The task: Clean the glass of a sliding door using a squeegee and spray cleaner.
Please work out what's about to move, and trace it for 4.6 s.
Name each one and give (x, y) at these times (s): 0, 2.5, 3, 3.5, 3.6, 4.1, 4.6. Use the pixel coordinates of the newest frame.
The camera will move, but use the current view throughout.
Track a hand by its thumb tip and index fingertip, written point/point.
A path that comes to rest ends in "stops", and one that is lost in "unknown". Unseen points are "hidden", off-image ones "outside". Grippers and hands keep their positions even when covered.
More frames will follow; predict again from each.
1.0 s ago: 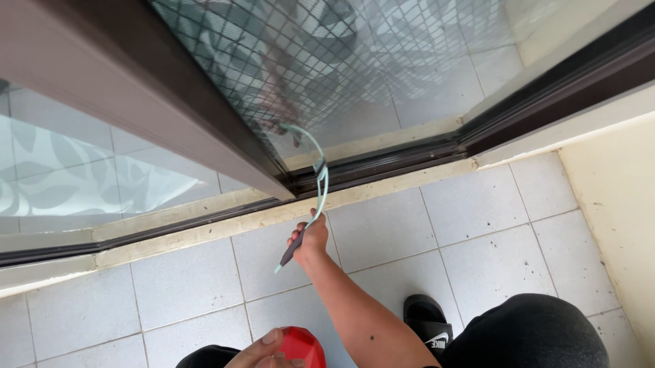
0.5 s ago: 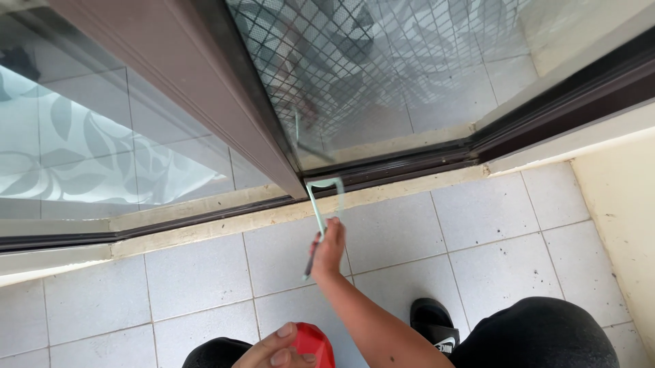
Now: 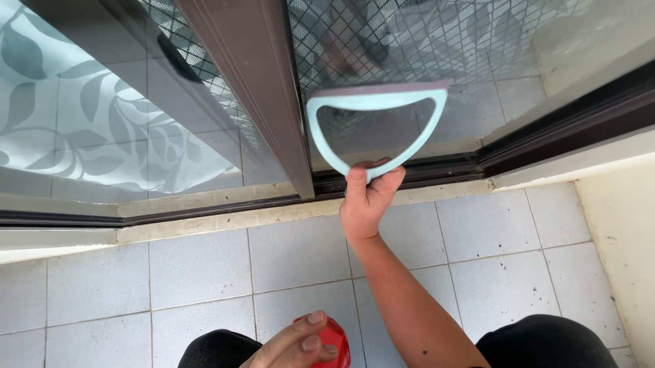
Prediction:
light blue squeegee: (374, 148) (439, 182) (416, 202) (514, 171) (577, 134) outside (488, 142)
red spray bottle with light blue nozzle: (327, 344) hidden hidden hidden (367, 294) (409, 301) (408, 305)
right hand: (356, 170)/(372, 167) (450, 188)/(443, 192) (424, 204)/(423, 213) (509, 183)/(508, 177) (574, 157)/(571, 150) outside (485, 152)/(481, 151)

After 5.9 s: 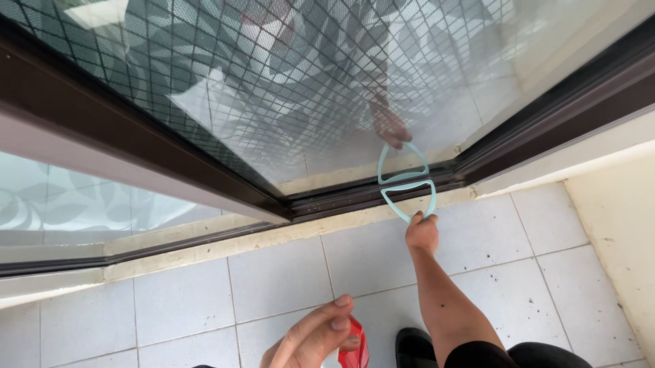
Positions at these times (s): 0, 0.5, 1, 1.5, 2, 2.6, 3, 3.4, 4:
light blue squeegee: (412, 208) (435, 248) (381, 276) (343, 252) (387, 269) (439, 256) (365, 259) hidden hidden
red spray bottle with light blue nozzle: (349, 346) (350, 342) (327, 317) (333, 309) (315, 326) (285, 355) outside outside outside
left hand: (342, 339)/(343, 313) (339, 331)/(345, 302) (331, 311)/(333, 283) (327, 301)/(338, 284) (349, 300)/(354, 297) (301, 346)/(297, 316) outside/(206, 334) outside outside/(28, 356)
right hand: (420, 212)/(426, 221) (425, 244)/(424, 258) (375, 294)/(377, 287) (335, 278)/(340, 260) (384, 309)/(384, 280) outside/(443, 284) (384, 303)/(373, 277) unknown

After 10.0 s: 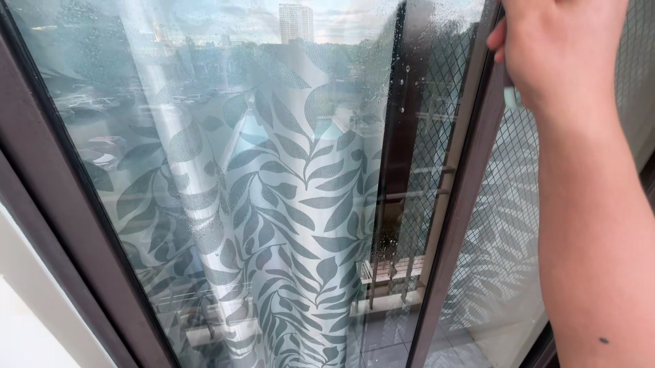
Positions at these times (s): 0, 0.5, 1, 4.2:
light blue squeegee: (510, 94) (515, 99) (449, 171) (386, 343)
right hand: outside (529, 45)/(518, 72) (450, 201)/(464, 173) outside/(402, 349)

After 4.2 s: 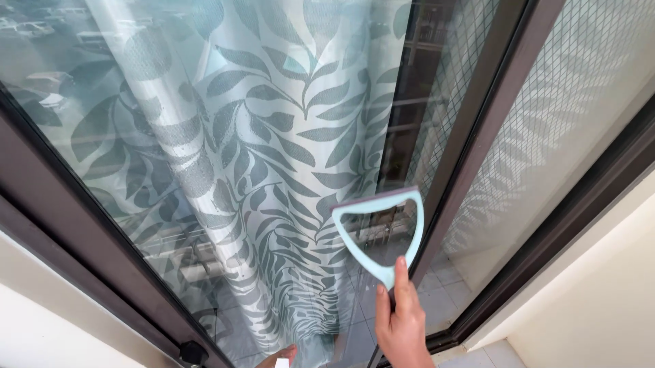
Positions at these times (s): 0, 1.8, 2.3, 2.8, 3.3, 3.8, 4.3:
light blue squeegee: (387, 256) hidden outside (355, 220) (367, 249) hidden hidden
red spray bottle with light blue nozzle: (283, 364) hidden hidden (284, 362) (270, 324) (241, 346) outside

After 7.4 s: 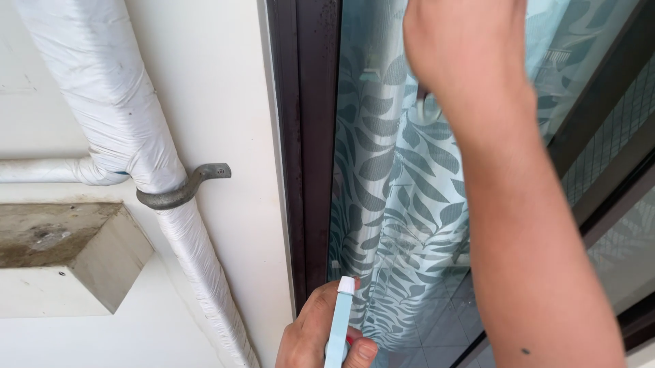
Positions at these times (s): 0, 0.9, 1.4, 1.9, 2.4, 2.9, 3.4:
light blue squeegee: hidden (382, 268) (384, 290) (562, 30) outside (500, 65) (420, 241)
red spray bottle with light blue nozzle: (341, 329) (340, 340) (337, 343) (341, 341) (344, 334) (354, 332) (360, 333)
left hand: (370, 334)/(350, 281) (367, 347)/(346, 299) (362, 340)/(340, 295) (371, 345)/(347, 292) (377, 340)/(348, 289) (385, 339)/(359, 289) (390, 335)/(364, 289)

